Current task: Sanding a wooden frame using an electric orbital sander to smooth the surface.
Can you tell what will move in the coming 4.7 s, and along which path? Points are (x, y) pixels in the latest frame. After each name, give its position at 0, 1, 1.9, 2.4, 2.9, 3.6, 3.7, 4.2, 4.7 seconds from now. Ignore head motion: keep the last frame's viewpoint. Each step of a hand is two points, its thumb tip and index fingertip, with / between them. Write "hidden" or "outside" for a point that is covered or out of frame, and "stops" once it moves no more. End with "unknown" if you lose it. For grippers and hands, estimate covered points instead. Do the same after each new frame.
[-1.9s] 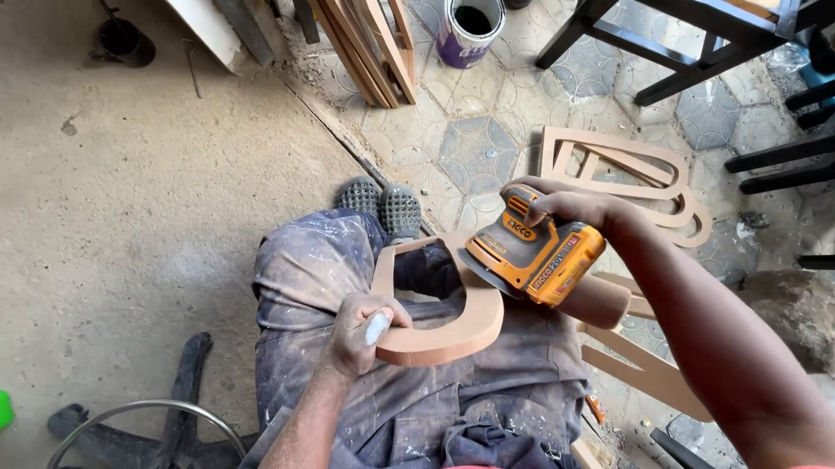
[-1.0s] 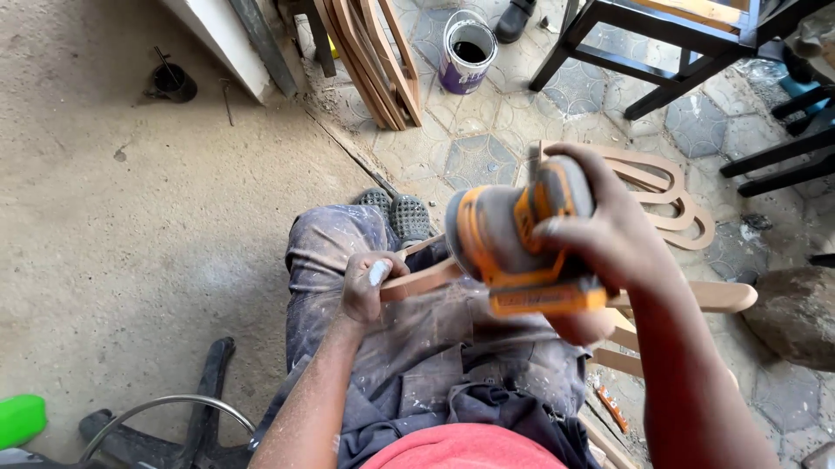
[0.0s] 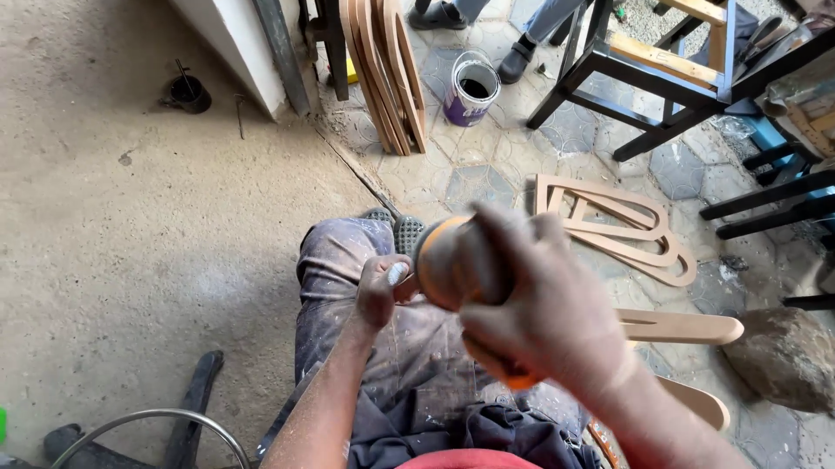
orange cordless orbital sander: (472, 271) (550, 262) (460, 301) (520, 273) (529, 260) (568, 257) (567, 275) (543, 245) (500, 237)
arched wooden cut-out frame: (410, 284) (439, 268) (415, 288) (440, 278) (438, 284) (451, 271) (446, 270) (461, 287) (424, 257)
left hand: (403, 268)/(414, 284) (407, 270)/(425, 279) (415, 269)/(413, 290) (419, 277)/(431, 289) (422, 276)/(433, 292) (413, 276)/(426, 289) (412, 273)/(425, 287) (449, 286)/(437, 307) (415, 238)/(411, 254)
right hand: (478, 317)/(479, 204) (556, 262)/(575, 170) (459, 341)/(452, 219) (530, 273)/(529, 177) (536, 244)/(516, 170) (584, 244)/(561, 180) (584, 279)/(561, 192) (555, 225)/(559, 168) (520, 210)/(518, 174)

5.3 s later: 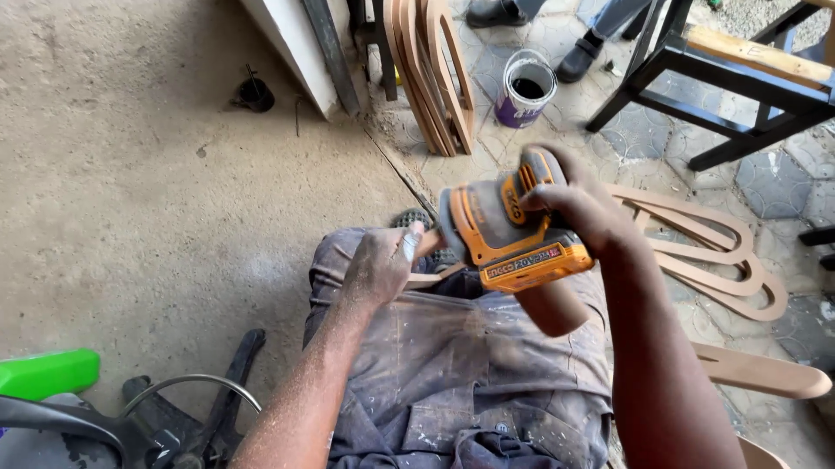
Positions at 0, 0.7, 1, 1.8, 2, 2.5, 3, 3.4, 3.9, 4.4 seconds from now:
orange cordless orbital sander: (509, 227) (550, 220) (574, 214) (535, 216) (532, 212) (536, 212) (550, 200) (549, 208) (600, 248) (657, 272)
arched wooden cut-out frame: (431, 258) (442, 211) (439, 194) (433, 212) (432, 217) (434, 219) (451, 221) (462, 229) (509, 257) (534, 265)
left hand: (413, 224)/(408, 267) (444, 156)/(428, 187) (444, 120)/(426, 161) (429, 161)/(416, 196) (425, 166)/(411, 196) (402, 168)/(411, 190) (435, 182)/(441, 215) (457, 204)/(462, 234) (495, 247)/(509, 262) (520, 267)/(523, 287)
right hand: (523, 205)/(523, 144) (572, 194)/(584, 167) (605, 192)/(606, 188) (550, 195)/(556, 169) (548, 190)/(557, 158) (548, 191)/(564, 156) (560, 176)/(591, 122) (540, 209)/(584, 111) (615, 249)/(661, 151) (669, 276)/(731, 184)

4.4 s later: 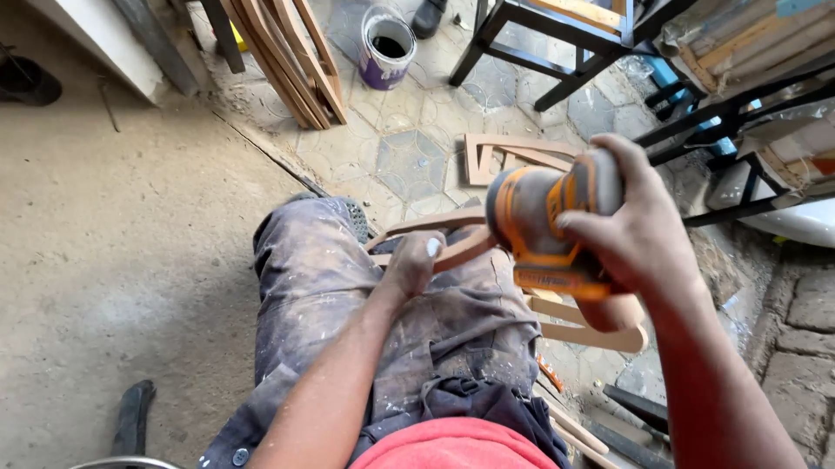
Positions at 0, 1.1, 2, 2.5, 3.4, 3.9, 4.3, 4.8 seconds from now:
orange cordless orbital sander: (555, 224) (573, 234) (555, 244) (561, 273) (518, 299) (575, 246) (546, 287) (596, 241)
arched wooden cut-out frame: (446, 238) (449, 249) (441, 251) (441, 259) (443, 236) (453, 238) (449, 225) (460, 224)
left hand: (434, 244)/(441, 261) (437, 261)/(438, 273) (446, 269)/(441, 282) (439, 267)/(439, 288) (448, 253)/(436, 272) (440, 245)/(436, 265) (436, 226)/(437, 244) (439, 220)/(444, 242)
right hand: (566, 226)/(595, 138) (570, 222)/(586, 145) (539, 232)/(531, 152) (575, 289)/(603, 183) (514, 345)/(549, 253) (594, 240)/(621, 178) (540, 304)/(579, 212) (601, 255)/(598, 250)

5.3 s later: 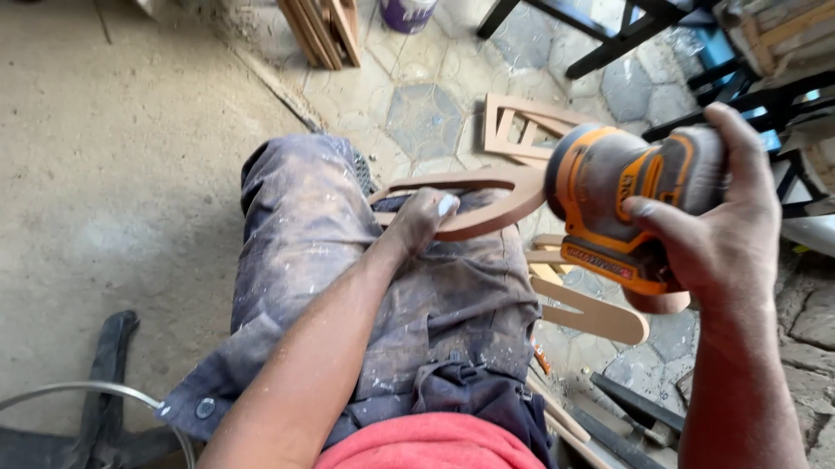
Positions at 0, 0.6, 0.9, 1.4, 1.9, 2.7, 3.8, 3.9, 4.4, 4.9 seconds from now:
orange cordless orbital sander: (629, 202) (562, 223) (628, 192) (535, 248) (618, 203) (603, 227) (609, 198) (627, 189) (571, 235) (597, 223)
arched wooden cut-out frame: (463, 202) (443, 199) (462, 195) (457, 174) (463, 195) (461, 204) (461, 201) (466, 199) (449, 198) (455, 196)
left hand: (453, 203)/(446, 225) (456, 208)/(442, 226) (457, 203)/(448, 219) (440, 186)/(438, 208) (450, 204)/(445, 222) (465, 211)/(457, 230) (467, 200)/(457, 227) (466, 200)/(455, 226) (461, 192)/(450, 221) (462, 188)/(449, 214)
right hand: (634, 210)/(719, 110) (567, 261)/(615, 146) (647, 173)/(698, 123) (592, 247)/(590, 211) (662, 195)/(698, 137) (613, 255)/(671, 150) (614, 211)/(656, 112) (635, 187)/(669, 105) (575, 273)/(621, 168) (609, 242)/(674, 152)

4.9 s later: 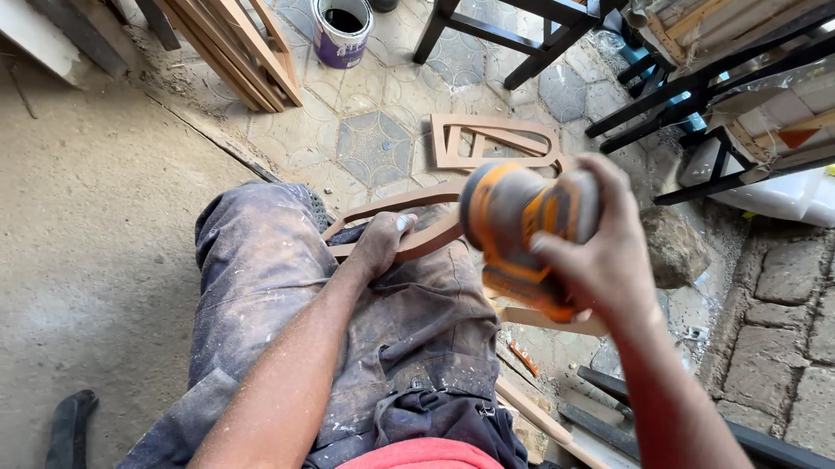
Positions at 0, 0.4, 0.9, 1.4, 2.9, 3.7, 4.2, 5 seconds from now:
orange cordless orbital sander: (528, 232) (533, 232) (509, 289) (600, 322) (557, 263) (561, 234) (542, 258) (540, 217)
arched wooden cut-out frame: (404, 224) (411, 205) (418, 208) (435, 224) (210, 251) (225, 261) (235, 253) (216, 271)
left hand: (410, 216)/(402, 242) (407, 211)/(402, 236) (399, 198)/(397, 232) (390, 252)/(418, 228) (391, 221)/(390, 223) (402, 240)/(396, 243) (393, 226)/(378, 226) (392, 258)/(382, 264)
right hand: (543, 248)/(582, 157) (546, 222)/(578, 152) (514, 305)/(549, 228) (598, 335)/(677, 258) (550, 256)/(600, 171) (572, 218)/(574, 140) (571, 235)/(556, 219) (548, 186)/(502, 128)

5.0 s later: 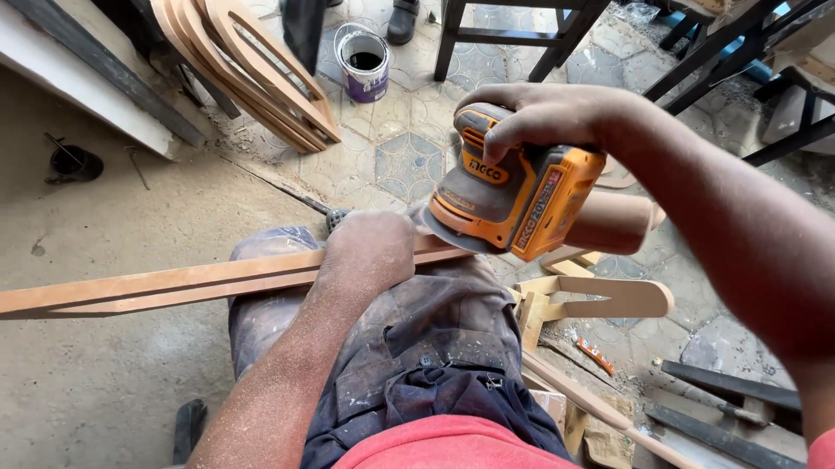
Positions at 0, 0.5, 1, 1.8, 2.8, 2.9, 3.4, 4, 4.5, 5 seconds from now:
orange cordless orbital sander: (509, 189) (571, 224) (543, 201) (581, 257) (563, 231) (569, 244) (546, 222) (570, 244) (525, 217) (562, 253)
arched wooden cut-out frame: (241, 278) (265, 268) (256, 255) (285, 245) (271, 246) (260, 254) (249, 270) (255, 273) (245, 272) (267, 272)
left hand: (389, 252)/(383, 259) (402, 243)/(382, 246) (412, 226)/(403, 227) (394, 209)/(381, 216) (383, 201)/(376, 206) (385, 210)/(382, 219) (406, 238)/(403, 245) (400, 238)/(395, 245) (400, 234)/(393, 247) (403, 238)/(391, 252)
right hand: (499, 157)/(463, 117) (567, 200)/(559, 154) (543, 184)/(539, 112) (599, 242)/(620, 204) (579, 205)/(600, 183) (579, 222)/(598, 194) (550, 207)/(557, 136) (591, 220)/(589, 185) (524, 208)/(527, 130) (585, 231)/(581, 201)

